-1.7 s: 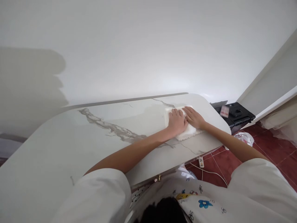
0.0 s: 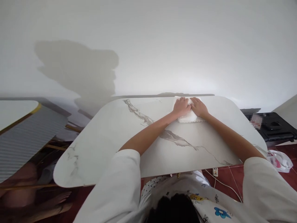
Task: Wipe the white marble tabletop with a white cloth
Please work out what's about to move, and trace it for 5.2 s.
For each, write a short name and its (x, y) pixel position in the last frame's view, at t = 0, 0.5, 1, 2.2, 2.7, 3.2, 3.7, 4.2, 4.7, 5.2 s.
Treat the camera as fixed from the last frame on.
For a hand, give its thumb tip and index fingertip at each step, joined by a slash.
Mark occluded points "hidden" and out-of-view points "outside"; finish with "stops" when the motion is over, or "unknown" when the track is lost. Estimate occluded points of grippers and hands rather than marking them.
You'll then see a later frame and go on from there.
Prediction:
white cleaning cloth: (190, 110) (186, 103) (177, 105) (172, 148) (158, 135) (158, 108) (152, 106) (147, 110) (141, 154) (130, 160)
left hand: (189, 105)/(189, 103) (187, 98)/(186, 95) (177, 100)/(176, 98) (170, 144)/(170, 133) (156, 130)/(157, 125) (155, 104)/(156, 101) (149, 102)/(152, 100) (144, 107)/(146, 103) (140, 147)/(141, 134) (128, 154)/(130, 139)
right hand: (191, 104)/(190, 99) (189, 99)/(188, 94) (180, 100)/(180, 95) (175, 142)/(175, 129) (161, 128)/(161, 119) (159, 103)/(159, 97) (154, 102)/(155, 96) (150, 106)/(151, 100) (145, 146)/(147, 132) (133, 153)/(136, 137)

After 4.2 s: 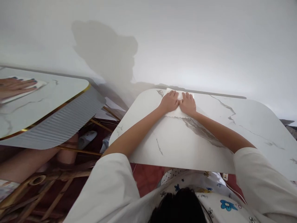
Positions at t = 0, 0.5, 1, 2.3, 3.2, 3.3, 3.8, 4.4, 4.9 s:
white cleaning cloth: (179, 103) (176, 144) (167, 147) (167, 101) (148, 106) (145, 109) (136, 128) (141, 140) (154, 128)
left hand: (177, 100)/(179, 96) (177, 138)/(177, 125) (167, 141)/(167, 128) (166, 96)/(168, 91) (147, 103)/(149, 96) (145, 106)/(148, 98) (136, 124)/(140, 113) (141, 136)/(143, 123) (155, 124)/(157, 114)
right hand: (182, 100)/(182, 94) (181, 137)/(182, 124) (170, 141)/(173, 127) (169, 96)/(171, 90) (150, 102)/(153, 95) (148, 105)/(151, 97) (139, 124)/(144, 113) (144, 136)/(147, 123) (158, 125)/(161, 114)

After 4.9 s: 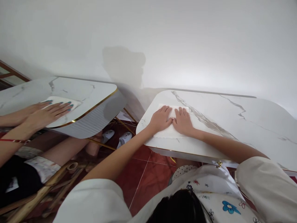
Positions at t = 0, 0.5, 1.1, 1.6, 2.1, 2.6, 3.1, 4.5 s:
white cleaning cloth: (170, 121) (171, 102) (173, 97) (185, 100) (189, 100) (188, 109) (184, 135) (200, 107)
left hand: (171, 118)/(172, 110) (170, 98)/(172, 93) (173, 94)/(174, 89) (184, 97)/(186, 92) (187, 93)/(189, 93) (188, 103)/(190, 101) (182, 126)/(186, 122) (200, 99)/(200, 99)
right hand: (174, 119)/(175, 110) (173, 98)/(174, 94) (175, 94)/(176, 89) (187, 97)/(187, 92) (192, 94)/(191, 92) (191, 103)/(192, 99) (185, 126)/(187, 121) (203, 100)/(202, 98)

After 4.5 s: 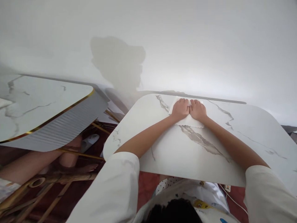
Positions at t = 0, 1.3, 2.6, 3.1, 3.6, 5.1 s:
white cleaning cloth: (188, 113) (204, 115) (226, 144) (220, 118) (218, 113) (246, 146)
left hand: (187, 106)/(188, 105) (204, 109)/(204, 107) (227, 135)/(226, 131) (220, 111)/(219, 108) (220, 105)/(218, 103) (253, 138)/(245, 130)
right hand: (191, 106)/(190, 104) (207, 109)/(206, 104) (232, 136)/(228, 126) (224, 111)/(221, 105) (222, 104)/(221, 100) (252, 136)/(247, 126)

